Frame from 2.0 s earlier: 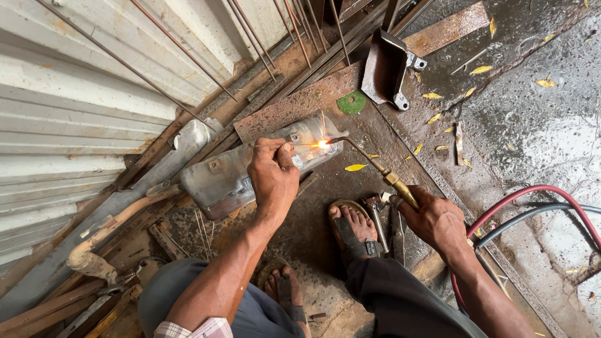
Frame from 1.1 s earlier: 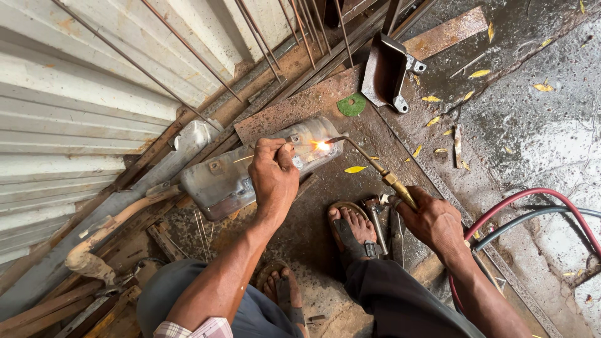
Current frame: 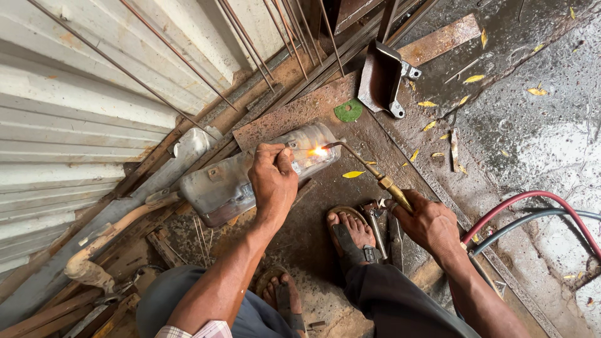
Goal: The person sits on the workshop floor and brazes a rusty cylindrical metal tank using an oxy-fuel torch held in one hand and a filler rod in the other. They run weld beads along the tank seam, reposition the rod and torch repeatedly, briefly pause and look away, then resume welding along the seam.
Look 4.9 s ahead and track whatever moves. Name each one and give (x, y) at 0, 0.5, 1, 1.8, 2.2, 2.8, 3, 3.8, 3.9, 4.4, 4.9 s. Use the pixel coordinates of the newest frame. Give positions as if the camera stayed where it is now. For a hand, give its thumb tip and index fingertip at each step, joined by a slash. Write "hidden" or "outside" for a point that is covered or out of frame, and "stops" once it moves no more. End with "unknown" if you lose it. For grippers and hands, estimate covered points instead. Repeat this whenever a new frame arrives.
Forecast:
brass oxy-fuel torch: (385, 183) (385, 183) (384, 182) (384, 181) (384, 180) (384, 180) (384, 180) (391, 203) stops
thin filler rod: (286, 149) (288, 149) (287, 149) (289, 148) (289, 146) (289, 146) (290, 146) (290, 193) (294, 197) (297, 192) (297, 192)
left hand: (287, 152)/(284, 149) (286, 152)/(285, 149) (287, 151)/(286, 149) (287, 151)/(286, 148) (289, 150)/(287, 147) (289, 150)/(287, 148) (287, 148)/(284, 145) (273, 203)/(268, 199) (279, 201)/(277, 199) (285, 199)/(283, 195) (288, 198)/(285, 194)
right hand: (393, 207)/(400, 193) (392, 206)/(399, 191) (389, 205)/(400, 192) (390, 204)/(400, 190) (390, 204)/(400, 190) (390, 204)/(399, 189) (391, 203)/(401, 189) (392, 225)/(403, 209) (390, 227)/(400, 211) stops

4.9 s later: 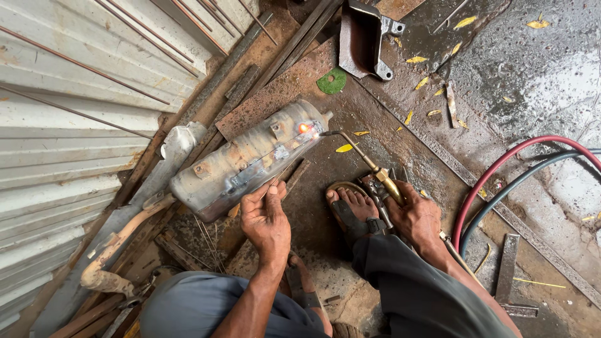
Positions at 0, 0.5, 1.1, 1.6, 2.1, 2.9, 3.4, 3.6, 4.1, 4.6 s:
left hand: (274, 185)/(271, 182) (275, 193)/(272, 187) (278, 195)/(273, 191) (280, 196)/(275, 193) (281, 195)/(276, 192) (281, 192)/(276, 188) stops

